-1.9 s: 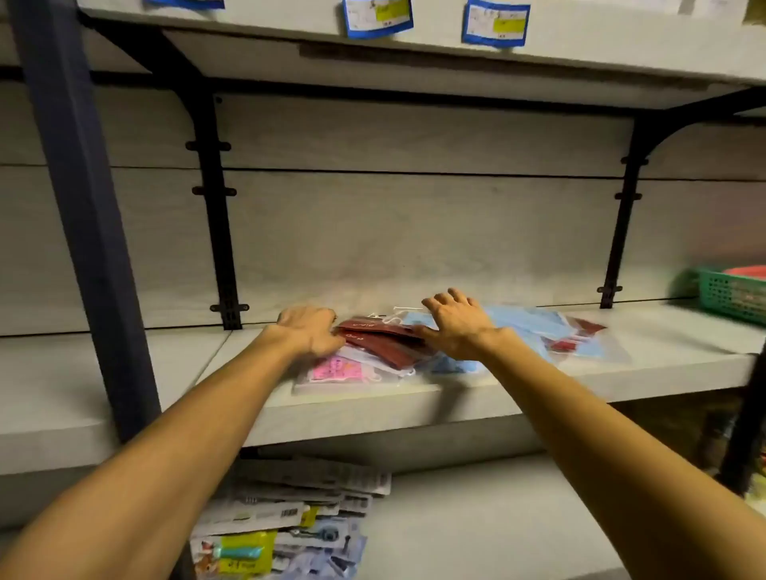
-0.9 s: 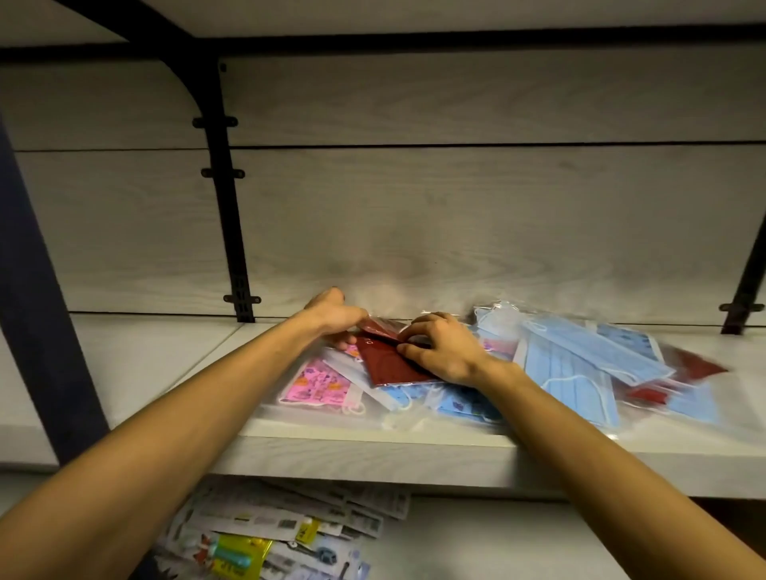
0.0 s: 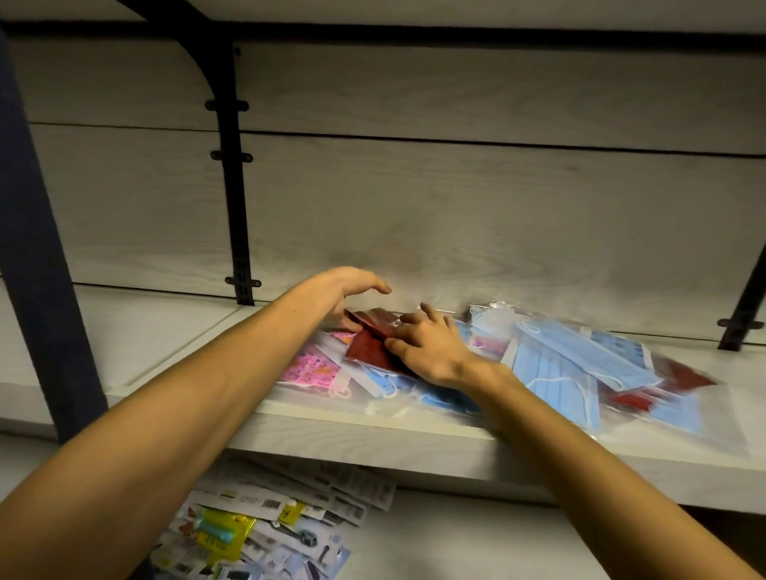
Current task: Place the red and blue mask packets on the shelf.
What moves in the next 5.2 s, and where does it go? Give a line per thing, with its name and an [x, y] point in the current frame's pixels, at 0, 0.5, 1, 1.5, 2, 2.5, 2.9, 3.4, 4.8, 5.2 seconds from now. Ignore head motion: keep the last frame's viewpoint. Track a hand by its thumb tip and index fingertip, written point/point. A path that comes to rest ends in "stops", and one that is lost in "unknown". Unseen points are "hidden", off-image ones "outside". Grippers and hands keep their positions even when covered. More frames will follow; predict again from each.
bunch of red mask packets: [377, 341] [386, 343] [378, 313] [401, 297] [409, 295] [258, 303] outside outside outside outside
plain light blue mask packet: [586, 354] [586, 354] [567, 349] [536, 318] [515, 294] [340, 318] outside outside outside outside
left hand: [390, 297]/[365, 296] [368, 317]/[364, 307] [365, 282]/[366, 270] [386, 267]/[386, 254] [378, 267]/[383, 242] [169, 264]/[177, 221] outside outside outside outside
right hand: [389, 338]/[381, 332] [418, 330]/[420, 305] [545, 350]/[580, 359] [537, 318]/[551, 339] [504, 298]/[515, 296] [355, 292]/[365, 307] outside outside outside outside

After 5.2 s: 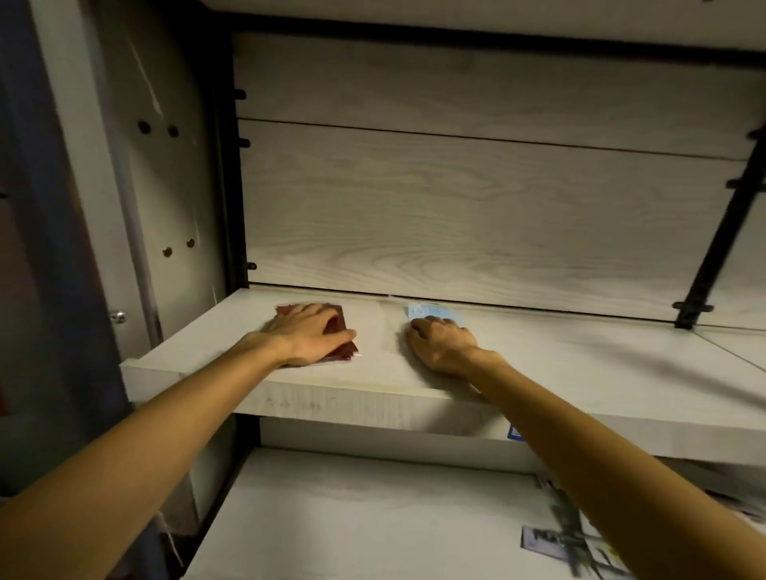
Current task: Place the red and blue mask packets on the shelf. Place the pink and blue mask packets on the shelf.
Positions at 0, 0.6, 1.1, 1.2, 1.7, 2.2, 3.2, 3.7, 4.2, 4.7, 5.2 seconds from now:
plain light blue mask packet: [431, 325] [451, 337] stops
left hand: [355, 332]/[337, 314] [439, 329]/[408, 308] outside outside outside outside outside outside outside outside outside
right hand: [409, 327]/[414, 333] [523, 336]/[543, 306] outside outside outside outside outside outside outside outside outside

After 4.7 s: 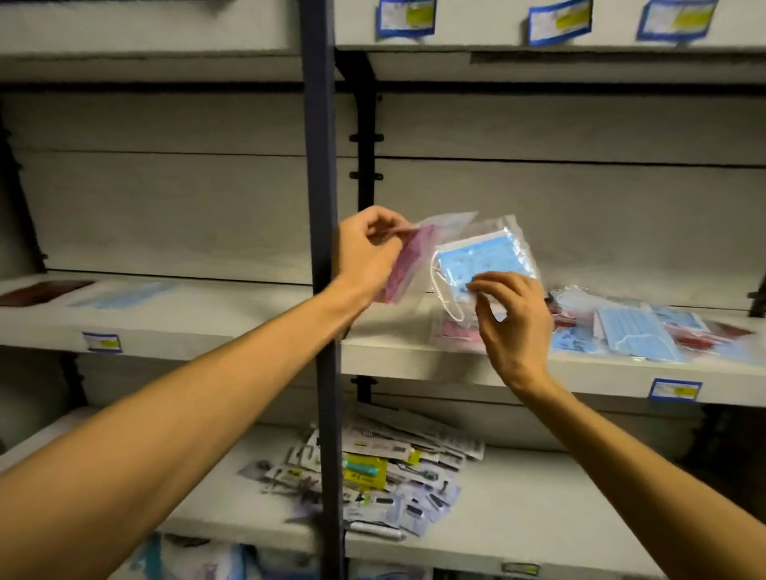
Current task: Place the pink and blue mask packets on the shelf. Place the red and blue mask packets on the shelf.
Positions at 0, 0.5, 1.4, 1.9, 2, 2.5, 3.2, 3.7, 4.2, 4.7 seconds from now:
pink patterned mask packet: [409, 259] [176, 340] [88, 296] [155, 278] [178, 285] [217, 306] [210, 305] [200, 299] stops
blue patterned mask packet: [481, 264] [251, 297] [180, 288] [224, 287] [237, 291] [273, 306] stops
left hand: [400, 240]/[405, 231] [121, 302]/[120, 287] [53, 263]/[49, 260] [123, 252]/[123, 247] [149, 257]/[149, 253] [210, 301]/[217, 293] [211, 293]/[211, 301] [204, 322]/[208, 318] [302, 385]/[313, 356] [503, 360]/[499, 341]
right hand: [481, 295]/[474, 288] [231, 346]/[225, 334] [182, 295]/[169, 294] [225, 290]/[211, 287] [240, 292]/[226, 288] [254, 304]/[265, 302] [250, 301]/[263, 307] [240, 333]/[268, 307] [376, 410]/[394, 361] [581, 382]/[591, 348]

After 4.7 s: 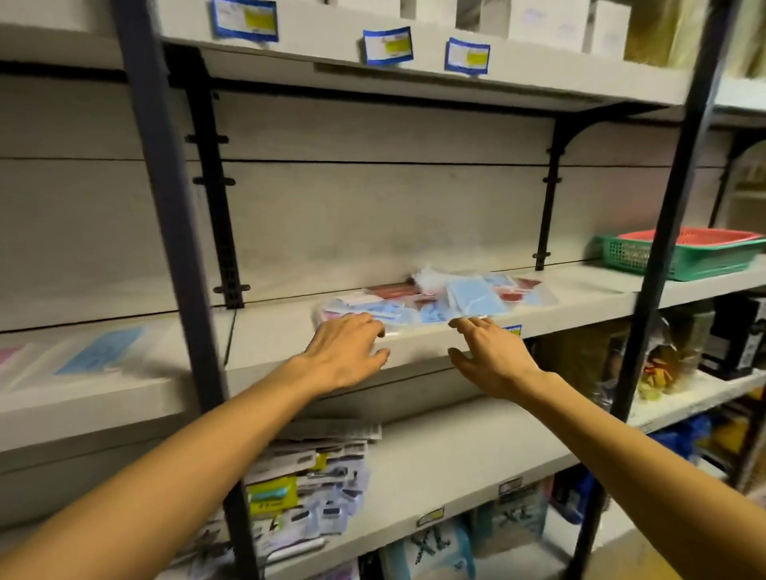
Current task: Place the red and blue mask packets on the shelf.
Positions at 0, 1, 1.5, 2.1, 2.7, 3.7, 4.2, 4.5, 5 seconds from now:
single red mask packet: [394, 291] [401, 293] [388, 291] [371, 284] [371, 273] [70, 398] outside outside outside
plain light blue mask packet: [475, 298] [468, 296] [462, 293] [450, 284] [448, 270] [174, 360] outside outside outside
left hand: [388, 346]/[381, 330] [403, 292]/[389, 288] [399, 292]/[385, 283] [371, 274]/[363, 271] [375, 275]/[366, 266] [17, 421]/[24, 400] outside outside outside
right hand: [449, 348]/[451, 319] [455, 286]/[481, 281] [456, 283]/[475, 262] [456, 270]/[466, 249] [464, 266]/[467, 246] [195, 357]/[187, 339] outside outside outside

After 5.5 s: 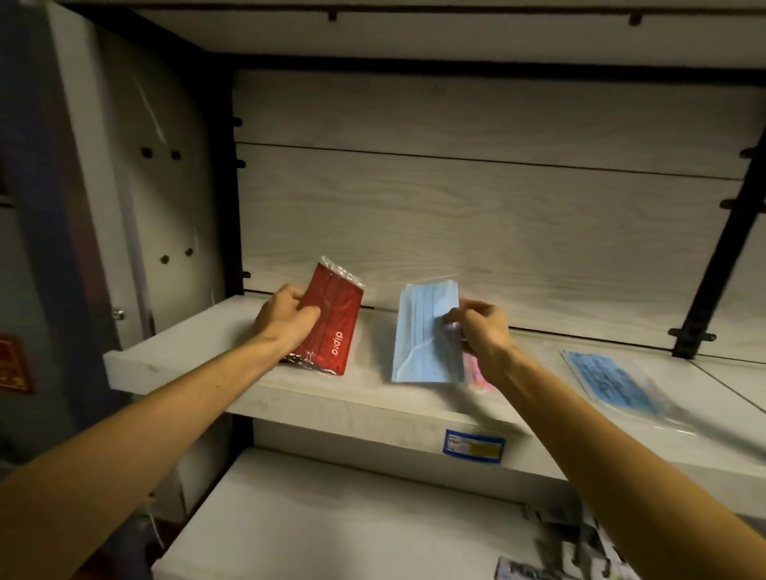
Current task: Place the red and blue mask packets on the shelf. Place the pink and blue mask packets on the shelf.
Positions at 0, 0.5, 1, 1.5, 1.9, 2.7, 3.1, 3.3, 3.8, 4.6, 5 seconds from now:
single red mask packet: [326, 318] [305, 337] [306, 337] [288, 330] stops
plain light blue mask packet: [427, 332] [399, 348] stops
left hand: [320, 311]/[314, 302] [317, 330]/[298, 332] [323, 321]/[307, 318] [507, 388]/[477, 353] outside outside outside outside outside outside outside
right hand: [448, 322]/[449, 311] [387, 336]/[404, 320] [410, 335]/[428, 315] [595, 410]/[602, 358] outside outside outside outside outside outside outside

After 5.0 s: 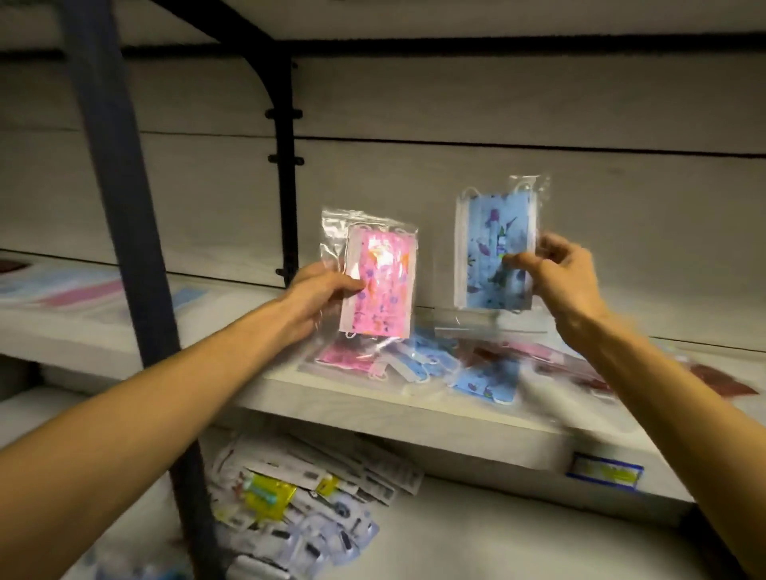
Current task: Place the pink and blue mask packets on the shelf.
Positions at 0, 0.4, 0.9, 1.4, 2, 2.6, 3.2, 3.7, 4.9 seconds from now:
pink patterned mask packet: [381, 282] [198, 278] outside outside [54, 264] [74, 254] outside [49, 250] [100, 289]
blue patterned mask packet: [497, 252] [303, 264] [77, 334] [99, 271] [187, 253] [158, 259] [74, 250] [120, 249] [175, 267]
left hand: [360, 292]/[361, 275] [168, 301]/[186, 272] outside outside [32, 253]/[45, 250] [59, 237]/[61, 235] outside [37, 238]/[37, 234] [140, 277]/[156, 271]
right hand: [507, 266]/[510, 259] [312, 279]/[329, 289] [67, 337]/[68, 320] [99, 268]/[101, 255] [181, 253]/[181, 254] [153, 254]/[158, 258] [67, 251]/[71, 252] [109, 257]/[125, 239] [165, 279]/[180, 258]

